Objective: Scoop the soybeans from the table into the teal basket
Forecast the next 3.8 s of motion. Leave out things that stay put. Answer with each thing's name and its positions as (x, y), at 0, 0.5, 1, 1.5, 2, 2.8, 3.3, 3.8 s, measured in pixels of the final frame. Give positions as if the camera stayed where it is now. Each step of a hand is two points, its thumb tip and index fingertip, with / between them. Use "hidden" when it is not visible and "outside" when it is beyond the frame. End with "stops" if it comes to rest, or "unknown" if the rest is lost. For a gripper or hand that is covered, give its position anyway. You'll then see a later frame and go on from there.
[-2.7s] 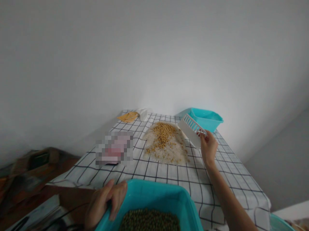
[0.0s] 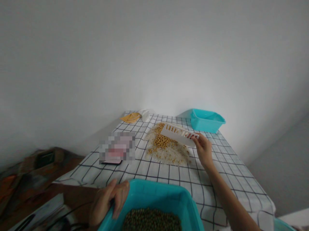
white slotted plastic scraper: (179, 135) (180, 129) (160, 125) (149, 134) (154, 140) (156, 132) (179, 131) (156, 137)
teal basket with soybeans: (152, 212) (151, 211) (151, 212) (152, 212) (151, 212) (150, 214) (144, 216) (143, 216)
pile of yellow soybeans: (163, 139) (163, 139) (163, 139) (163, 139) (162, 144) (159, 146) stops
left hand: (115, 180)/(111, 221) (116, 179)/(114, 219) (115, 181)/(113, 223) (116, 181)/(115, 227) (117, 181)/(117, 222) (116, 181)/(116, 224) (113, 178)/(110, 220) (111, 177)/(105, 219)
right hand: (192, 137)/(189, 136) (193, 127)/(190, 129) (172, 119)/(173, 118) (158, 120)/(159, 122) (160, 125)/(161, 126) (167, 119)/(168, 120) (191, 123)/(193, 126) (167, 127)/(169, 129)

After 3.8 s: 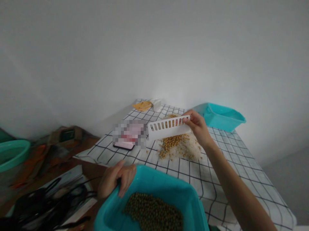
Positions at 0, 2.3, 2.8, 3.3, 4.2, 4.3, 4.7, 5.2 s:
white slotted plastic scraper: (169, 128) (169, 155) (197, 137) (186, 141) (187, 149) (188, 150) (189, 155) (195, 156)
teal basket with soybeans: (153, 202) hidden (138, 209) (150, 209) (154, 211) (163, 213) stops
pile of yellow soybeans: (173, 140) (172, 127) (169, 130) (169, 130) (173, 128) (174, 129) (175, 130) (176, 133)
right hand: (182, 118)/(183, 121) (182, 143)/(187, 145) (212, 132)/(214, 136) (202, 134)/(204, 137) (203, 141)/(206, 145) (205, 143)/(207, 146) (206, 145)/(208, 148) (212, 147)/(214, 149)

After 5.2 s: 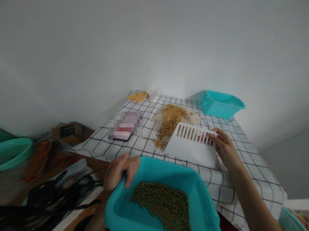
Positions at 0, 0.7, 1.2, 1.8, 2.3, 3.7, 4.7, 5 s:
white slotted plastic scraper: (192, 144) (192, 144) (192, 144) (192, 145) (188, 148) (189, 149) (186, 151) (189, 145)
teal basket with soybeans: (162, 198) (161, 194) (161, 196) (160, 195) (162, 199) (155, 200) stops
left hand: (127, 153)/(126, 190) (127, 154)/(124, 191) (127, 154)/(127, 191) (127, 154)/(126, 192) (127, 153)/(126, 190) (121, 150)/(118, 188) (120, 151)/(118, 189) (121, 152)/(120, 190)
right hand: (209, 134)/(211, 136) (208, 134)/(210, 136) (209, 132)/(212, 135) (207, 135)/(210, 138) (199, 137)/(202, 138) (203, 138)/(205, 141) (201, 140)/(203, 141) (204, 136)/(206, 139)

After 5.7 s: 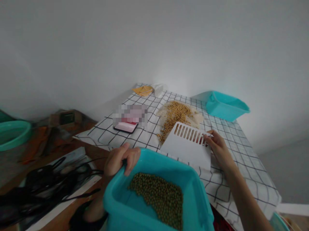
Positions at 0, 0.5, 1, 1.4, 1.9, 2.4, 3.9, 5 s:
white slotted plastic scraper: (188, 144) (195, 136) (198, 132) (195, 128) (184, 130) (181, 131) (180, 136) (181, 139)
teal basket with soybeans: (158, 191) (157, 189) (159, 191) (158, 189) (158, 188) (152, 187) (154, 188) (155, 189)
pile of yellow soybeans: (174, 116) (175, 115) (175, 115) (175, 115) (175, 115) (180, 108) (180, 111) (178, 111)
left hand: (128, 143)/(125, 178) (129, 142)/(123, 177) (127, 144)/(123, 179) (127, 143)/(123, 179) (127, 143)/(122, 177) (124, 140)/(117, 175) (122, 143)/(116, 177) (123, 140)/(119, 174)
right hand: (205, 135)/(207, 137) (212, 131)/(213, 135) (219, 132)/(220, 135) (214, 123)/(216, 127) (201, 122)/(204, 125) (199, 124)/(202, 126) (197, 127)/(199, 130) (198, 131)/(201, 134)

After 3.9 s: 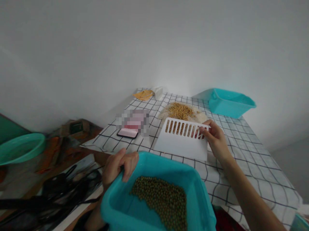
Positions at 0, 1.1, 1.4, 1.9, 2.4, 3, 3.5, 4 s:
white slotted plastic scraper: (183, 138) (185, 141) (184, 143) (185, 142) (184, 146) (183, 145) (187, 142) (183, 144)
right hand: (199, 127)/(202, 130) (201, 131)/(204, 134) (200, 133)/(202, 136) (201, 132)/(204, 135) (200, 133)/(203, 137) (199, 134)/(202, 137) (205, 131)/(208, 136) (201, 133)/(204, 137)

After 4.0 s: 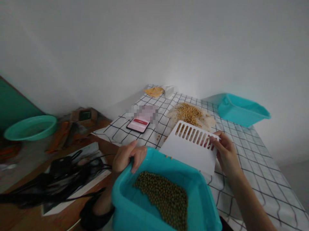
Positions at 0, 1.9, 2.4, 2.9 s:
white slotted plastic scraper: (190, 146) (193, 136) (190, 132) (188, 132)
teal basket with soybeans: (165, 191) (148, 188) (149, 186) (149, 185)
left hand: (137, 140)/(131, 174) (121, 134)/(115, 164) unknown
right hand: (210, 137)/(212, 141) (211, 130)/(214, 134) (207, 127)/(210, 131) (204, 127)/(208, 131)

